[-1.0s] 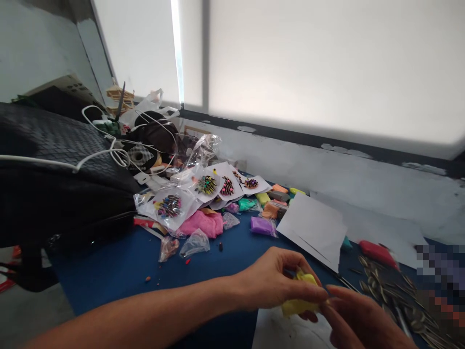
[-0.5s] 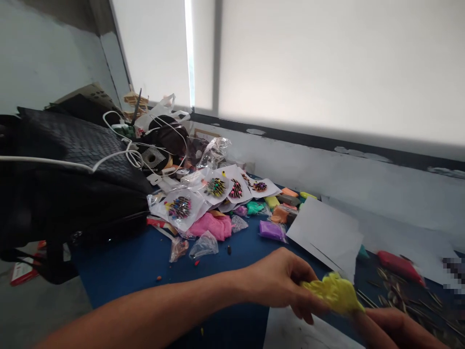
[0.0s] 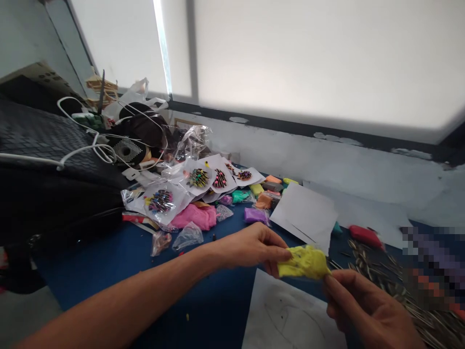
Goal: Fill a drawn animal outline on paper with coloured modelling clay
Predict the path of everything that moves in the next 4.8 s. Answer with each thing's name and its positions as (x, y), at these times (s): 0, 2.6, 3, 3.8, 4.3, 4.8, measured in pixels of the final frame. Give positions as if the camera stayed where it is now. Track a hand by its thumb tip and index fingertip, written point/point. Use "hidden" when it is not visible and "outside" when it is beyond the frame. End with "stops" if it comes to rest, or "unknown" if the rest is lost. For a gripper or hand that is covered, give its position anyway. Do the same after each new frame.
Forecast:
yellow clay in plastic packet: (304, 263) (291, 281) (290, 286) (297, 289) (288, 262) (257, 221)
left hand: (298, 256)/(292, 267) (308, 273)/(307, 287) (314, 280)/(307, 292) (313, 291)/(307, 296) (302, 258)/(301, 256) (258, 213)/(259, 212)
right hand: (324, 278)/(319, 286) (313, 289)/(305, 270) (310, 296)/(302, 278) unknown

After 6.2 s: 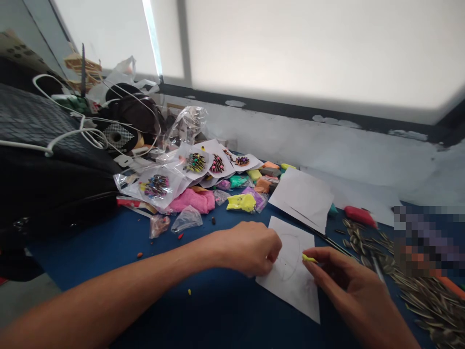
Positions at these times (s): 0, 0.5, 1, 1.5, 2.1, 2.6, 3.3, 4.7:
paper with bird outline: (291, 267) (290, 264) (323, 240) (287, 281) stops
small piece of yellow clay: (309, 259) (309, 261) (362, 252) (358, 250) hidden hidden (322, 273) hidden
left hand: (267, 258)/(271, 260) (275, 242)/(283, 223) (303, 221)/(314, 228) (285, 239)/(278, 238) (348, 279)/(328, 298) (333, 274)/(318, 293) (326, 270)/(322, 285) (266, 198)/(283, 205)
right hand: (304, 259)/(303, 259) (308, 255)/(305, 253) (357, 254)/(351, 250) (350, 252)/(347, 253) (315, 284)/(313, 275) (318, 284)/(314, 275) (323, 281)/(315, 269) (313, 274)/(312, 278)

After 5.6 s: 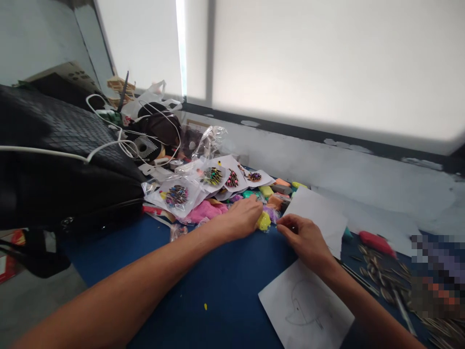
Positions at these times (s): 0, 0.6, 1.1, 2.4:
left hand: (254, 222)/(257, 216) (259, 224)/(260, 220) (259, 224)/(260, 220) (305, 264)/(312, 259)

